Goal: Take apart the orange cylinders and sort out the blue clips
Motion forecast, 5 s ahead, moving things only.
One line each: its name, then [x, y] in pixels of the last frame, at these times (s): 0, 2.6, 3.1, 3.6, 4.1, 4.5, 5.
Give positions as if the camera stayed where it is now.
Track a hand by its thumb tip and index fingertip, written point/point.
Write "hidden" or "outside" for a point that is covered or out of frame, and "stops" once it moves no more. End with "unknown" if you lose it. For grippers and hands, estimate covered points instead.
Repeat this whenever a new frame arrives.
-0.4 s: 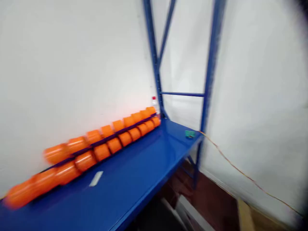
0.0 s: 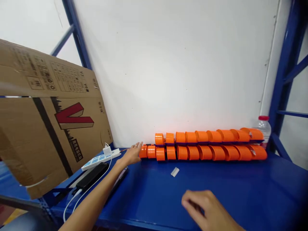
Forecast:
orange tape dispenser body: [143, 152] [166, 162] [182, 173] [184, 176] [173, 167] [175, 170] [182, 182]
dark blue side cover: hidden [170, 153] [183, 158] [183, 158] [207, 182] [216, 180] [213, 178]
small blue clip: hidden [159, 141] [173, 151] [173, 151] [167, 145] [172, 146] [184, 154]
black roller: hidden hidden [174, 148] [174, 149] [172, 147] [170, 146] [180, 154]
metal cutter blade: hidden hidden [171, 146] [171, 147] [174, 149] [176, 150] [178, 152]
left hand: [139, 160]/[142, 143] [157, 140]/[162, 142] [171, 147]/[175, 147] [170, 149]/[174, 150] [163, 144]/[172, 151] [168, 145]/[172, 157] [177, 151]/[177, 160]

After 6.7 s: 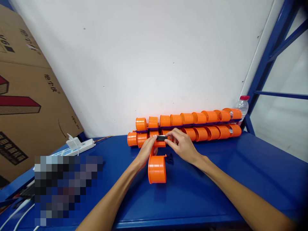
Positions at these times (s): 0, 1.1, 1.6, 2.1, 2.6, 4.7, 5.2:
orange tape dispenser body: [157, 166] [145, 146] [145, 147] [148, 170] [132, 148] [155, 134] [103, 130]
black roller: [162, 138] [170, 149] [164, 152] [164, 153] stops
metal cutter blade: hidden [137, 126] [137, 126] [161, 140] [169, 137] [152, 169] [152, 169]
left hand: [158, 135]/[157, 145] [132, 127]/[137, 133] [133, 126]/[138, 133] [162, 139]/[158, 149] [131, 124]/[132, 133] [164, 147]/[150, 126] [110, 136]/[100, 134]
right hand: [166, 139]/[166, 139] [170, 152]/[167, 150] [166, 153]/[162, 148] [165, 142]/[171, 147] [170, 141]/[177, 148] [160, 147]/[156, 126] [167, 141]/[168, 123]

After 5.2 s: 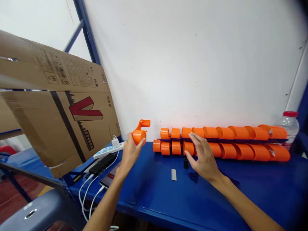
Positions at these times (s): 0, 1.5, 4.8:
orange tape dispenser body: [140, 134] [139, 144] [140, 143]
orange tape dispenser body: [165, 133] [165, 133] [179, 169]
left hand: [144, 139]/[137, 137] [141, 144]/[136, 143] [179, 140]/[179, 145]
right hand: [188, 150]/[189, 134] [191, 147]/[188, 137] [187, 152]/[190, 158]

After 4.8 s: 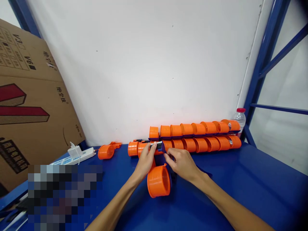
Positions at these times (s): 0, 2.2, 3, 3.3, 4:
orange tape dispenser body: [158, 177] [155, 165] [164, 182] [160, 182] [157, 179]
dark blue side cover: [170, 167] [196, 169] hidden hidden hidden
small blue clip: [163, 147] [152, 139] [169, 151] stops
black roller: [159, 146] hidden [164, 150] stops
left hand: [156, 142]/[157, 147] [148, 138]/[152, 143] [163, 147]/[161, 153] stops
right hand: [165, 154]/[169, 161] [191, 156]/[191, 158] [167, 155]/[168, 153] [168, 154]/[169, 155] [168, 153]/[170, 155]

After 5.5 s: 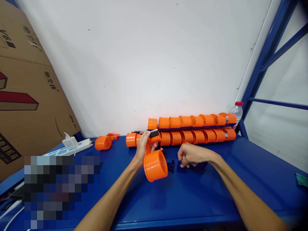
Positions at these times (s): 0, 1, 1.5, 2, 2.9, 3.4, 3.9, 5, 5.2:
orange tape dispenser body: [155, 162] [147, 148] [147, 150] [147, 151] [134, 158] [132, 156] [131, 155] [103, 129] [107, 142]
black roller: [154, 133] [172, 141] [167, 153] [166, 155] [166, 155] hidden hidden hidden hidden
metal cutter blade: [153, 130] [140, 128] [140, 128] [141, 128] [169, 141] [149, 169] [149, 173] stops
left hand: [152, 130]/[152, 137] [137, 126]/[140, 133] [138, 126]/[140, 134] [140, 126]/[142, 134] [145, 128]/[145, 136] unknown
right hand: [182, 166]/[184, 166] [175, 142]/[173, 140] [169, 154]/[167, 151] [169, 153]/[167, 146] [170, 142]/[178, 150] [145, 180]/[151, 173] [146, 165]/[143, 142] [163, 145]/[162, 128] [162, 146]/[158, 130]

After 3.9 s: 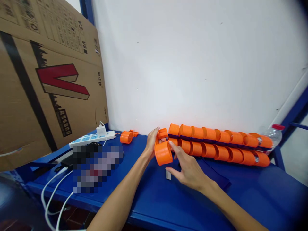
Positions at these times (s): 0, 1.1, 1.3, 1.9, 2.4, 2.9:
orange tape dispenser body: [163, 151] [137, 124] [133, 135] stops
left hand: [159, 125]/[161, 134] [136, 133]/[141, 119] [131, 143]/[139, 132] [133, 145]/[138, 135] [132, 144]/[140, 128] [148, 147]/[152, 136]
right hand: [169, 165]/[170, 142] [190, 150]/[192, 133] [188, 151]/[187, 135] [187, 152]/[184, 137] stops

